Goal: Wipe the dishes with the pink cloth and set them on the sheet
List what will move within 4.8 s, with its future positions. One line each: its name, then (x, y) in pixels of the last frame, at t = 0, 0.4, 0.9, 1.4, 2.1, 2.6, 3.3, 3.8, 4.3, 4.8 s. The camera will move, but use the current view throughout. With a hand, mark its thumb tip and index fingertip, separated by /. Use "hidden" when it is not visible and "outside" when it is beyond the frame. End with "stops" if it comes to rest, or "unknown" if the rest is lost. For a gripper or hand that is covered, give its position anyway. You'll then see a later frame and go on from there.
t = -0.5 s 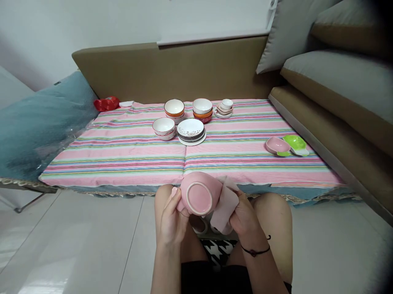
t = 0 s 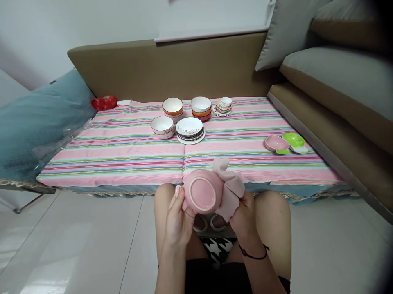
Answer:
pink peach-shaped bowl with green leaf handle: (203, 192) (205, 195) (209, 205) (207, 208) (209, 192) (212, 185) (213, 195) (215, 197) (208, 188) (215, 202)
pale pink cloth: (229, 189) (227, 189) (218, 192) (215, 193) (230, 193) (232, 178) (227, 190) (234, 195) (230, 200) (235, 182)
left hand: (184, 187)/(186, 189) (188, 187)/(191, 187) (198, 191)/(201, 197) (193, 187)/(203, 187) (189, 185)/(201, 179) (197, 187)/(207, 177) (194, 188)/(199, 192) (194, 188)/(209, 185) (187, 187)/(197, 176) (191, 189)/(202, 197)
right hand: (223, 189)/(220, 190) (225, 195)/(216, 187) (216, 194)/(208, 192) (214, 195)/(205, 185) (231, 194)/(232, 169) (224, 196)/(240, 171) (205, 211)/(221, 173) (238, 201)/(230, 181) (241, 185)/(228, 177) (238, 186)/(228, 189)

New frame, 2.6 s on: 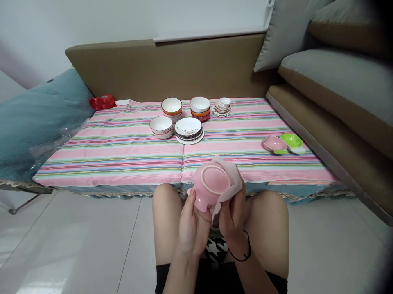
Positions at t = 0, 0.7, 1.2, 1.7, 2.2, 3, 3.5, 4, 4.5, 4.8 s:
pink peach-shaped bowl with green leaf handle: (211, 185) (211, 195) (213, 197) (207, 188) (213, 202) (210, 200) (203, 183) (189, 178) stops
pale pink cloth: (230, 178) (225, 190) (232, 195) (228, 199) (233, 182) (228, 189) (225, 192) (210, 199) (206, 209) (199, 209)
left hand: (195, 186)/(206, 177) (193, 188)/(198, 192) (193, 188)/(207, 185) (185, 186)/(195, 176) (189, 188)/(201, 197) (185, 186)/(198, 182) (194, 189)/(195, 174) (193, 191)/(193, 181) (174, 190)/(198, 185) unknown
right hand: (222, 196)/(238, 171) (203, 211)/(219, 173) (236, 201)/(228, 181) (239, 185)/(226, 177) (236, 186)/(227, 189) (236, 187)/(220, 183) (231, 190)/(218, 181) (214, 213)/(204, 192) (209, 222)/(193, 203) (199, 224)/(185, 206)

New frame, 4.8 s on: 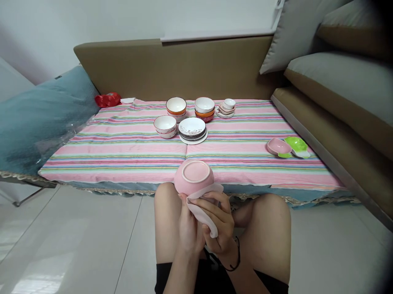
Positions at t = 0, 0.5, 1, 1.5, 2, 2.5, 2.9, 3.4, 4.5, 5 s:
pink peach-shaped bowl with green leaf handle: (192, 179) (188, 178) (193, 177) (191, 184) (210, 207) (206, 198) (185, 195) (163, 191) (206, 184) (220, 188)
pale pink cloth: (204, 208) (205, 210) (204, 210) (223, 206) (229, 186) (232, 202) (232, 188) (270, 121) (237, 161) (237, 161)
right hand: (204, 224)/(190, 206) (209, 223)/(193, 203) (205, 223)/(191, 203) (243, 190)/(228, 186) (241, 189)/(228, 197) (244, 188)/(232, 196) (257, 175)/(240, 175) (320, 83)/(278, 93) (218, 205)/(214, 201) (240, 192)/(243, 190)

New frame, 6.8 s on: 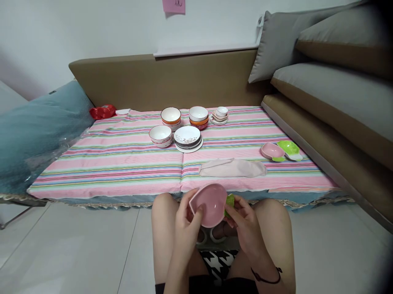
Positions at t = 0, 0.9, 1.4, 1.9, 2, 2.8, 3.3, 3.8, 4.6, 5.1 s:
pink peach-shaped bowl with green leaf handle: (209, 205) (210, 206) (202, 205) (199, 204) (198, 204) (205, 213) (212, 218) (218, 212) (204, 212) (207, 212)
left hand: (202, 204)/(199, 190) (202, 231)/(202, 187) (195, 232)/(197, 185) (191, 226)/(192, 188) (192, 228)/(191, 188) (215, 248)/(201, 190) (231, 256)/(213, 193) (223, 234)/(219, 194) (201, 233)/(194, 192) (195, 199)/(203, 201)
right hand: (226, 204)/(227, 202) (227, 205)/(225, 211) (223, 207)/(221, 210) (228, 221)/(222, 218) (228, 223)/(221, 220) (219, 235)/(210, 223) (232, 238)/(212, 212) (226, 213)/(221, 217) (229, 211)/(225, 227) (225, 217)/(230, 232)

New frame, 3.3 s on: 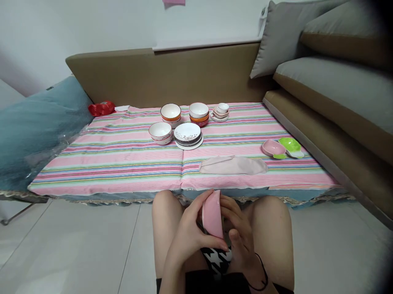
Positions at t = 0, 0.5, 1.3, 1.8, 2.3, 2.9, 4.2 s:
pink peach-shaped bowl with green leaf handle: (212, 215) (218, 209) (204, 209) (208, 209) (209, 213) (237, 212) (273, 141)
left hand: (232, 252)/(213, 191) (223, 231)/(219, 191) (201, 230)/(194, 189) (195, 196)/(203, 198) (200, 201)/(200, 214) (228, 199)/(225, 217) (225, 167)/(218, 180)
right hand: (233, 235)/(212, 209) (227, 210)/(222, 214) (230, 208)/(225, 224) (225, 214)/(230, 228) (219, 212)/(227, 224) (261, 206)/(256, 221) (282, 139)/(276, 141)

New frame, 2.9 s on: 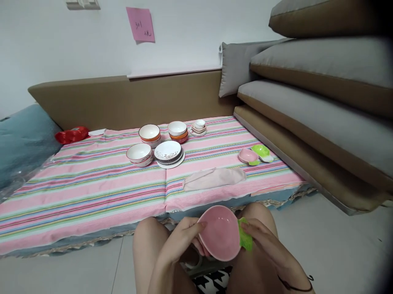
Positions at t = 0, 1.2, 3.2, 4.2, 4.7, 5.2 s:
pink peach-shaped bowl with green leaf handle: (220, 233) (248, 151) hidden (249, 154) (248, 154) (245, 154)
left hand: (210, 220)/(210, 241) (210, 182)/(205, 197) stops
right hand: (241, 222)/(241, 238) (254, 149)/(251, 151) unknown

